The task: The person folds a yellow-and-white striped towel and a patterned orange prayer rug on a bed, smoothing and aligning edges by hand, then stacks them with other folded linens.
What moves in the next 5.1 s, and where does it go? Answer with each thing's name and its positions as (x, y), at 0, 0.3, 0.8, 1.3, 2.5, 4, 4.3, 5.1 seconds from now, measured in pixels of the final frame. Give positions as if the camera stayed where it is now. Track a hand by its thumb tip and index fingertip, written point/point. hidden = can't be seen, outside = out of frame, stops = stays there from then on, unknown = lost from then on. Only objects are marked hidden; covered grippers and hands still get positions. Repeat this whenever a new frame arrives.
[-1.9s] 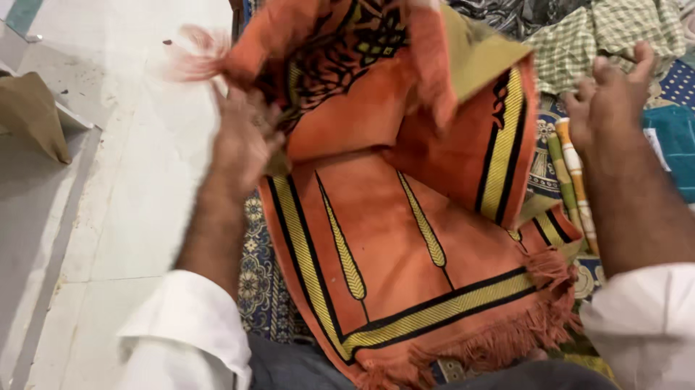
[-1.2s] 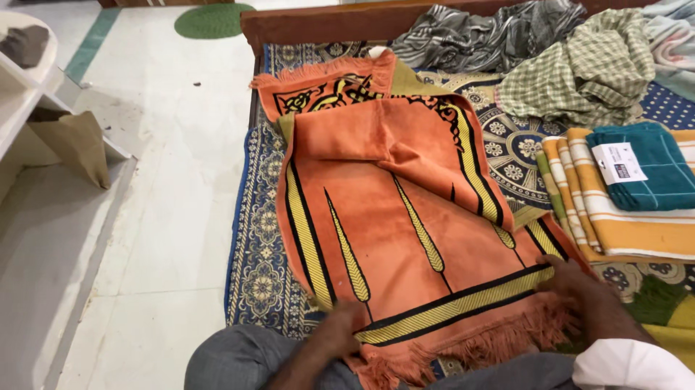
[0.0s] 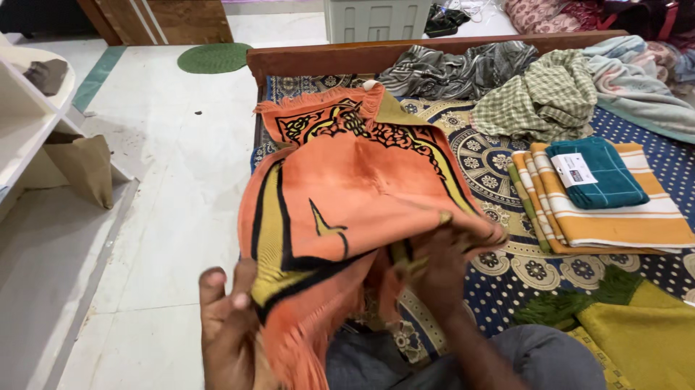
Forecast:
orange patterned prayer rug: (364, 206) (346, 222) (351, 239) (350, 240) (379, 254) (368, 267) (362, 270) (363, 271)
left hand: (258, 308)/(221, 281) (200, 350)/(184, 330) (178, 352)/(173, 337) (236, 352)/(225, 318) (228, 323)/(223, 287) (248, 296)/(240, 267) (228, 314)/(235, 306) (239, 309)/(232, 284)
right hand: (408, 266)/(443, 225) (472, 230)/(474, 253) (452, 248)/(468, 251) (428, 269)/(441, 252) (533, 291)/(524, 272) (501, 331)/(477, 304) (495, 333)/(477, 321) (503, 331)/(485, 330)

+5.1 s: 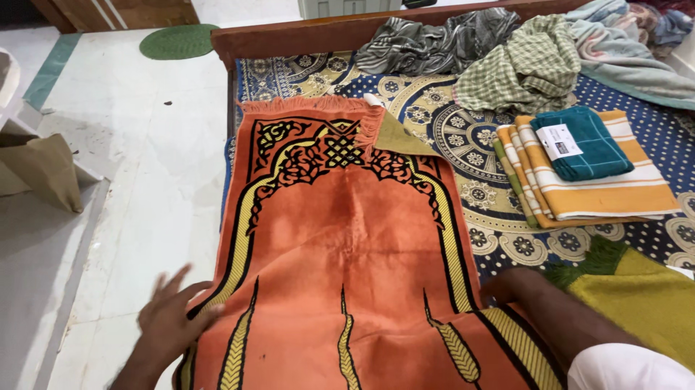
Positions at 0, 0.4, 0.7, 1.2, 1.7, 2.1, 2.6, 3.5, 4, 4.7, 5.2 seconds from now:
orange patterned prayer rug: (347, 260) (345, 264) (348, 263) (368, 289) (364, 278) (359, 258) (357, 254) (358, 244) (355, 241) (358, 241) (359, 248)
left hand: (222, 309)/(212, 284) (290, 372)/(285, 327) (288, 345)/(296, 334) (296, 365)/(290, 363) (337, 270)/(337, 247) (321, 291)/(329, 242) (322, 294)/(328, 242) (326, 291)/(333, 237) stops
right hand: (489, 308)/(472, 308) (470, 297)/(462, 300) (461, 251)/(458, 250) (491, 268)/(482, 275) (447, 254)/(440, 246) (409, 243)/(400, 217) (449, 191)/(468, 171) (363, 222)/(351, 198) (391, 166)/(409, 150) (382, 166)/(392, 148) (369, 198)/(377, 175)

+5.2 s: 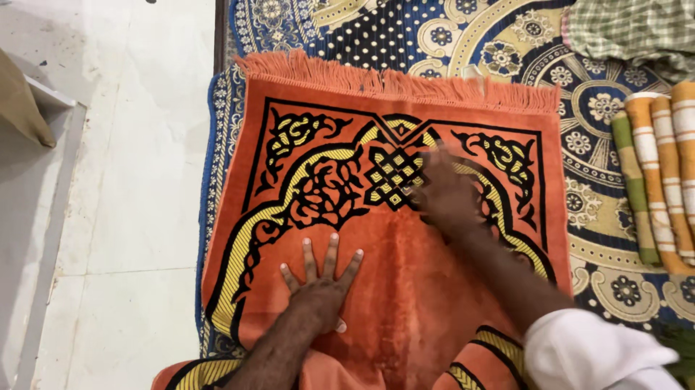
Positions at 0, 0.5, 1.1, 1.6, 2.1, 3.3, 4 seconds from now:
orange patterned prayer rug: (391, 276) (393, 274) (391, 277) (392, 322) (389, 349) (412, 300) (403, 288)
left hand: (341, 330)/(361, 252) (343, 327)/(362, 249) (340, 325)/(363, 246) (328, 350)/(335, 316) (270, 333)/(265, 324) (285, 268)/(255, 236) (246, 262)/(229, 218)
right hand: (412, 191)/(430, 157) (391, 221)/(387, 184) (496, 241)/(484, 215) (532, 343)/(527, 308) (526, 365)/(501, 334) (595, 265)/(596, 263) (560, 252)/(576, 256)

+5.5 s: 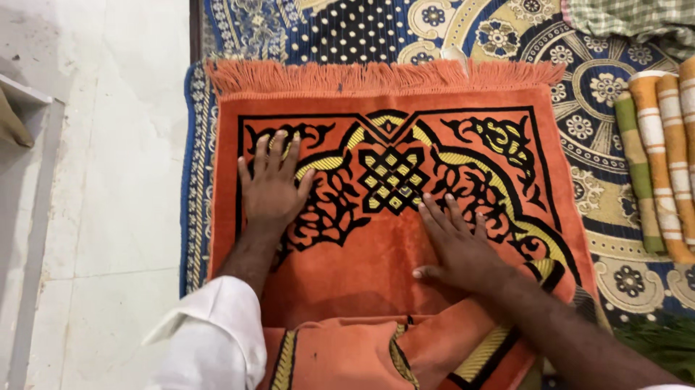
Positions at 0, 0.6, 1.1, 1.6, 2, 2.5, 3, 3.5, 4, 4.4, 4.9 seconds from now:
orange patterned prayer rug: (396, 260) (399, 253) (397, 247) (397, 251) (407, 274) (401, 343) (384, 321) (415, 377) (405, 249) (407, 243) (409, 242)
left hand: (318, 175)/(302, 140) (304, 175)/(288, 140) (305, 170)/(288, 135) (313, 188)/(297, 145) (291, 285)/(296, 221) (182, 383)/(198, 347) outside outside/(79, 384) (249, 241)/(208, 210) (247, 236)/(217, 215) (224, 210)/(199, 172)
right hand: (416, 275)/(425, 209) (386, 136)/(396, 96) (420, 169)/(422, 137) (458, 180)/(470, 143) (552, 245)/(533, 224) (535, 366)/(491, 300) (519, 331)/(502, 323) outside/(682, 258) (566, 226)/(584, 201) (575, 200)/(575, 180) (590, 196)/(584, 155)

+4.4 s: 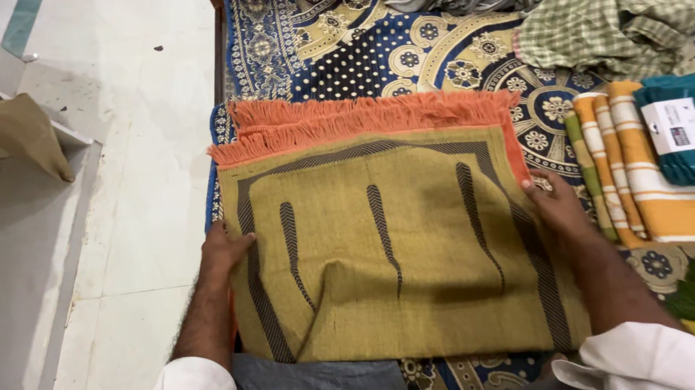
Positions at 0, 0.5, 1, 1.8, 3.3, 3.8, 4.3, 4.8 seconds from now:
left hand: (255, 234)/(231, 218) (237, 208)/(219, 177) (237, 210)/(237, 185) (236, 202)/(234, 164) (262, 311)/(243, 250) (254, 323)/(234, 273) (228, 325)/(227, 300) (242, 343)/(224, 303)
right hand: (522, 188)/(524, 174) (536, 185)/(527, 152) (539, 188)/(528, 162) (552, 171)/(540, 149) (555, 277)/(561, 250) (576, 308)/(573, 296) (593, 267)/(584, 259) (582, 293)/(561, 272)

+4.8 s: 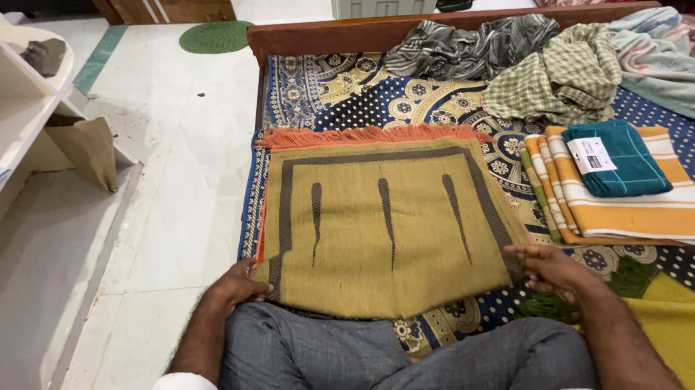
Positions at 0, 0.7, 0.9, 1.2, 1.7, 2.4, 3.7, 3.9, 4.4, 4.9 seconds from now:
orange patterned prayer rug: (388, 225) (392, 165) (379, 222) (378, 211) (419, 54) (397, 91) (429, 101) (444, 64) (366, 229) (367, 216)
left hand: (268, 294)/(253, 268) (251, 215)/(251, 218) (253, 248)/(255, 250) (257, 218)/(258, 214) (166, 90)/(165, 79) (210, 61)/(210, 53) (200, 99)/(193, 85) (154, 169)/(152, 156) (219, 241)/(215, 232) (342, 271)/(341, 244)
right hand: (525, 265)/(511, 253) (535, 210)/(532, 210) (507, 245)/(493, 247) (519, 221)/(504, 217) (649, 108)/(636, 87) (601, 23)/(602, 16) (626, 38)/(627, 23) (665, 96)/(664, 82) (479, 273)/(461, 273) (396, 265)/(384, 247)

